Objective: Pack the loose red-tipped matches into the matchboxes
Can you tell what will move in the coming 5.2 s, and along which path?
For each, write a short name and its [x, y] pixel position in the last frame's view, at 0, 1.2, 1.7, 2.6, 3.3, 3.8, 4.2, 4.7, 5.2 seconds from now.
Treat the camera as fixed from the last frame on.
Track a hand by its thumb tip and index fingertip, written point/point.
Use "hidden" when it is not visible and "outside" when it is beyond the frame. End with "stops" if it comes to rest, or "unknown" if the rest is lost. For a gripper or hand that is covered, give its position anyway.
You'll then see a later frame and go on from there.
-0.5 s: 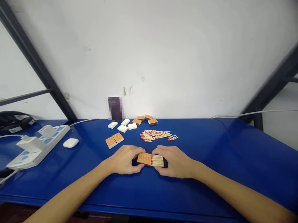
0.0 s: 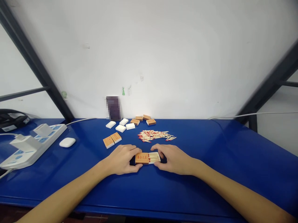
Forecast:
orange matchbox sleeve: [142, 158] [144, 156] [114, 133] [112, 137] [113, 136] [110, 138] stops
empty white matchbox tray: [130, 126] [130, 126] [130, 126] [130, 126] [130, 126] [133, 126] [135, 138] [138, 161] [161, 166]
left hand: [140, 165]/[141, 156] [144, 162]/[143, 153] [112, 137]/[116, 129] [115, 141]/[121, 131] [120, 137]/[120, 130] [135, 132]/[136, 128] [137, 158]/[145, 160] [141, 153]/[137, 155] [154, 171]/[151, 174]
right hand: [158, 163]/[154, 155] [151, 162]/[143, 150] [156, 157]/[147, 146] [156, 159]/[148, 152] [156, 158]/[148, 153] [159, 151]/[151, 145] [159, 151]/[151, 147] [155, 159]/[153, 160] [161, 146]/[162, 149]

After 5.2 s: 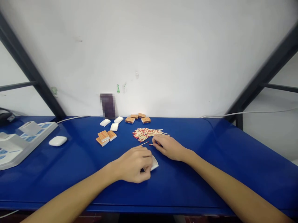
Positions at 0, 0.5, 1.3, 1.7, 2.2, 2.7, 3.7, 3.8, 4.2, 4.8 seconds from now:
empty white matchbox tray: [154, 163] [149, 164] stops
left hand: [147, 168]/[144, 171] [142, 171]/[138, 165] [135, 147]/[129, 148] [141, 145]/[137, 150] [144, 151]/[149, 150] [139, 139]/[135, 147] [143, 147]/[143, 148] [142, 147]/[145, 149] [142, 147]/[143, 150] [144, 149]/[146, 148]
right hand: [155, 144]/[156, 147] [153, 147]/[154, 150] [152, 148]/[146, 144] [154, 148]/[154, 150] [155, 144]/[156, 146] [151, 146]/[154, 148] [152, 149]/[148, 150] [152, 149]/[147, 149] [152, 142]/[146, 138] [154, 140]/[150, 140]

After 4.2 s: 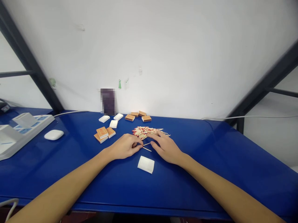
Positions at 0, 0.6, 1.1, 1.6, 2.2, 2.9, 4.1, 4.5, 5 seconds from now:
left hand: [142, 146]/[143, 149] [144, 148]/[146, 146] [142, 148]/[144, 149] [139, 142]/[143, 141] [145, 143]/[146, 144] [144, 143]/[148, 144] [138, 142]/[144, 143] [138, 143]/[142, 145] [140, 144]/[144, 142]
right hand: [152, 142]/[146, 137] [154, 139]/[150, 139] [153, 141]/[151, 142] [154, 138]/[152, 142] [150, 141]/[150, 146] [150, 142]/[150, 145] [152, 145]/[152, 148] [152, 141]/[152, 147] [155, 140]/[154, 142]

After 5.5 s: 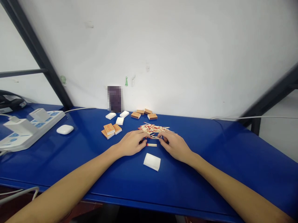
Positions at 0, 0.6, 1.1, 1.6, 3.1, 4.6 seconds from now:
right hand: [161, 138]/[159, 139] [160, 140]/[160, 143] [158, 142]/[158, 145] [158, 142]/[157, 145] [163, 137]/[160, 137] [160, 140]/[158, 141]

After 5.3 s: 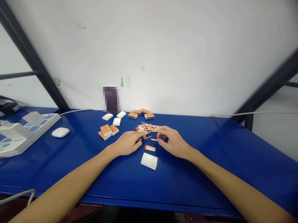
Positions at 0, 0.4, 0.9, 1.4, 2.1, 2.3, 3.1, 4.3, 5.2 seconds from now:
left hand: [140, 140]/[145, 140] [140, 140]/[148, 138] [141, 140]/[148, 138] [142, 141]/[150, 135] [141, 142]/[150, 138] [141, 142]/[151, 139] [140, 137]/[144, 137] [141, 141]/[147, 139] [142, 140]/[147, 138]
right hand: [159, 138]/[159, 141] [161, 135]/[162, 141] [158, 137]/[153, 135] [159, 140]/[157, 142] [156, 141]/[152, 142] [156, 140]/[151, 142] [155, 142]/[151, 142] [154, 141]/[149, 139] [152, 142]/[147, 135]

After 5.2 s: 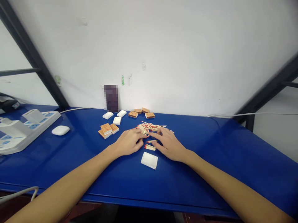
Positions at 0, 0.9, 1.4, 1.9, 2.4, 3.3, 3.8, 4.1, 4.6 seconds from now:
left hand: [142, 139]/[147, 137] [142, 139]/[149, 137] [142, 140]/[150, 138] [142, 139]/[149, 138] [143, 140]/[148, 140] [144, 140]/[148, 141] [143, 141]/[147, 143] [147, 149]/[148, 145] [143, 139]/[147, 137]
right hand: [153, 141]/[147, 135] [153, 141]/[149, 135] [155, 141]/[153, 140] [155, 142]/[156, 143] [159, 142]/[154, 143] [159, 142]/[155, 144] [152, 148]/[155, 145] [153, 148]/[154, 146] [154, 141]/[151, 141]

